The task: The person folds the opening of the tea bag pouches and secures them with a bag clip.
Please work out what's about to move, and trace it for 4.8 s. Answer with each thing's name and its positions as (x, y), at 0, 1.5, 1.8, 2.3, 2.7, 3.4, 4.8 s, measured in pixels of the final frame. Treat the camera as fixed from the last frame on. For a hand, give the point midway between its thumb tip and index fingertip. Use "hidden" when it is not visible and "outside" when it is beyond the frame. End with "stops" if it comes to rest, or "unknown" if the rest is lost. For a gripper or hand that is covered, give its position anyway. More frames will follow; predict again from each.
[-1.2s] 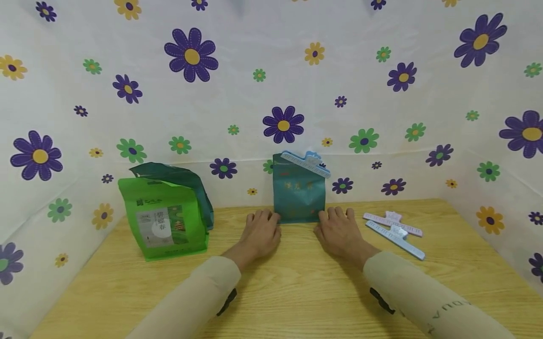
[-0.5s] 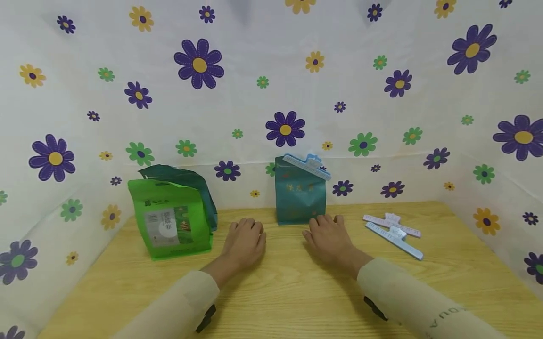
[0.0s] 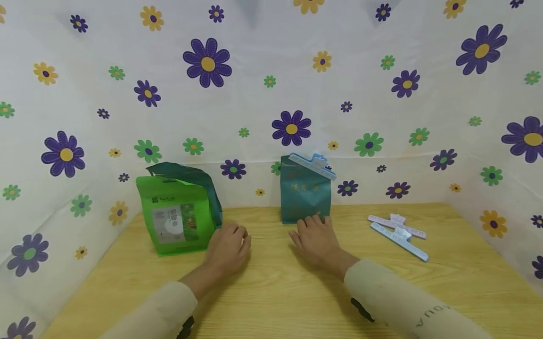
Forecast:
bright green tea pouch: (176, 217) (176, 217) (176, 217) (176, 217) (176, 217) (176, 217) (189, 216)
left hand: (242, 233) (203, 241) (197, 243) (185, 242) (174, 241) (152, 235) (164, 234)
right hand: (287, 227) (253, 236) (252, 239) (242, 241) (238, 243) stops

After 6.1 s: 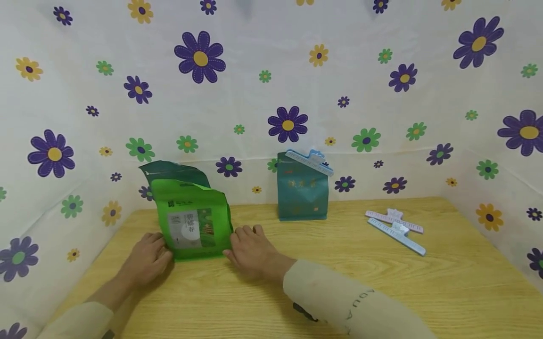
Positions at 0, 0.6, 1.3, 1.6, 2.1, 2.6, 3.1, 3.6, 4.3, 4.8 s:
bright green tea pouch: (193, 220) (201, 223) (205, 223) (205, 223) (208, 223) (214, 223) (223, 221) (235, 219) (241, 219) (245, 217)
left hand: (169, 242) (178, 242) (181, 242) (182, 242) (189, 242) (198, 240) (204, 242) (212, 246) (217, 246) (222, 242)
right hand: (226, 243) (235, 245) (237, 244) (237, 242) (239, 240) (244, 239) (252, 237) (262, 239) (267, 236) (271, 235)

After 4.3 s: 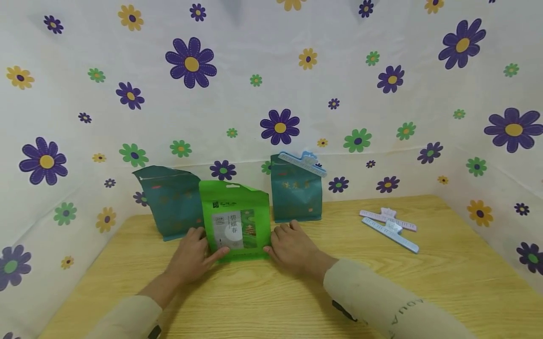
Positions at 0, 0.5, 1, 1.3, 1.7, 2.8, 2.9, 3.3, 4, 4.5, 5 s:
bright green tea pouch: (236, 221) (240, 220) (247, 219) (253, 218) (261, 217) (271, 215) (272, 215) (282, 215) (294, 216) stops
left hand: (212, 249) (217, 245) (224, 241) (231, 238) (239, 235) (247, 234) (249, 233) (257, 232) (265, 235) stops
right hand: (262, 238) (266, 237) (272, 237) (278, 237) (285, 237) (293, 236) (295, 235) (302, 236) (312, 241) stops

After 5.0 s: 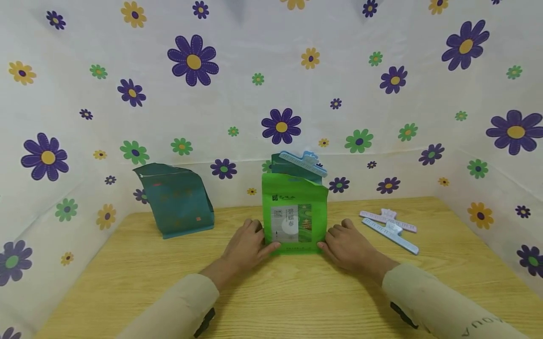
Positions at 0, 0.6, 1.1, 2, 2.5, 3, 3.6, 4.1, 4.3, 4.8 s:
left hand: (266, 233) (266, 234) (264, 233) (262, 229) (261, 225) (261, 219) (260, 209) (257, 195) (257, 185) (284, 175)
right hand: (314, 240) (314, 241) (314, 239) (316, 231) (316, 224) (316, 220) (316, 209) (318, 196) stops

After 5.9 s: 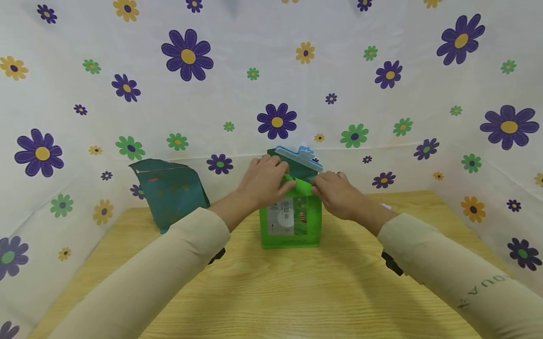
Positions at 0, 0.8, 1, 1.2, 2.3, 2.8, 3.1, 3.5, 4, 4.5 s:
light blue bag clip: (385, 226) (385, 226) (385, 226) (385, 226) (385, 226) (384, 230) (383, 230) (379, 227) (360, 209) (353, 203)
right hand: (301, 188) (302, 191) (304, 188) (314, 180) (366, 218) (365, 218) (363, 215) (359, 218) (347, 206) (342, 199)

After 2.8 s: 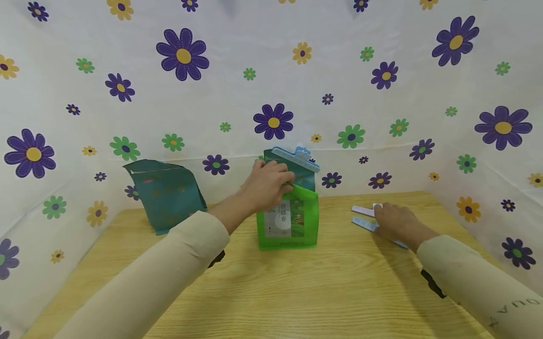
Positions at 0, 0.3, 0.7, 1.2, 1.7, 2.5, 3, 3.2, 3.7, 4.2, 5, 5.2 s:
light blue bag clip: (381, 231) (379, 231) (375, 227) (357, 210) (349, 203) (329, 197) (317, 194) (311, 192) (305, 187) stops
left hand: (284, 186) (283, 186) (284, 186) (284, 185) (284, 185) (283, 186) (283, 184) (284, 185) (282, 180) (268, 177) (253, 209) (256, 224)
right hand: (362, 218) (360, 216) (356, 218) (344, 207) (339, 200) (320, 194) (310, 191) (305, 189) (295, 184) (303, 188) (311, 218) (308, 229)

